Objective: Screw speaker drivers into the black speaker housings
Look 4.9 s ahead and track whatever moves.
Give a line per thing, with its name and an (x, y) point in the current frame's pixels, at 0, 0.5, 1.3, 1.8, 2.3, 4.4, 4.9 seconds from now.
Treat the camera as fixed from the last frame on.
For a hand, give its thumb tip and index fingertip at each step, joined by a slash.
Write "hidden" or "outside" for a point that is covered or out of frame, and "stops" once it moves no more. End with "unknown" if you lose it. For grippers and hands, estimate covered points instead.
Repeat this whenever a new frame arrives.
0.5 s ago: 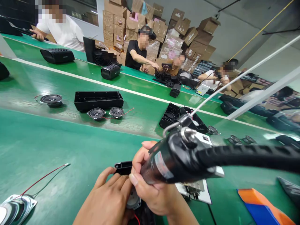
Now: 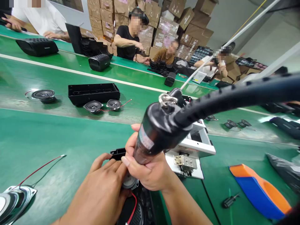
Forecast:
black electric screwdriver: (155, 133) (157, 125) hidden (299, 175) outside hidden hidden
silver speaker driver with red wire: (129, 181) (131, 178) (129, 176) (135, 190) (137, 189) (133, 181) (133, 181)
left hand: (117, 186)/(132, 171) (120, 186)/(131, 171) (122, 187)/(131, 176) (128, 198)/(139, 187) (128, 202)/(142, 181) unknown
right hand: (122, 160)/(133, 140) (122, 157)/(138, 140) (233, 172)/(275, 168) (205, 162)/(254, 143) outside unknown

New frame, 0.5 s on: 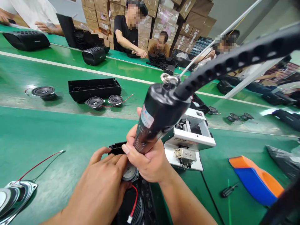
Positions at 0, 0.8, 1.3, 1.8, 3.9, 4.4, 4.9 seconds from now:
black electric screwdriver: (155, 117) hidden outside outside hidden hidden outside
silver speaker driver with red wire: (129, 171) (128, 167) (135, 179) (138, 179) (132, 174) stops
silver speaker driver with red wire: (11, 199) (11, 199) (11, 199) (11, 199) hidden hidden (129, 211)
left hand: (119, 179)/(130, 165) (121, 180)/(131, 169) (128, 190)/(138, 180) (128, 193)/(141, 174) unknown
right hand: (118, 150)/(135, 133) (233, 162)/(281, 156) (204, 153)/(257, 132) (202, 217)/outside unknown

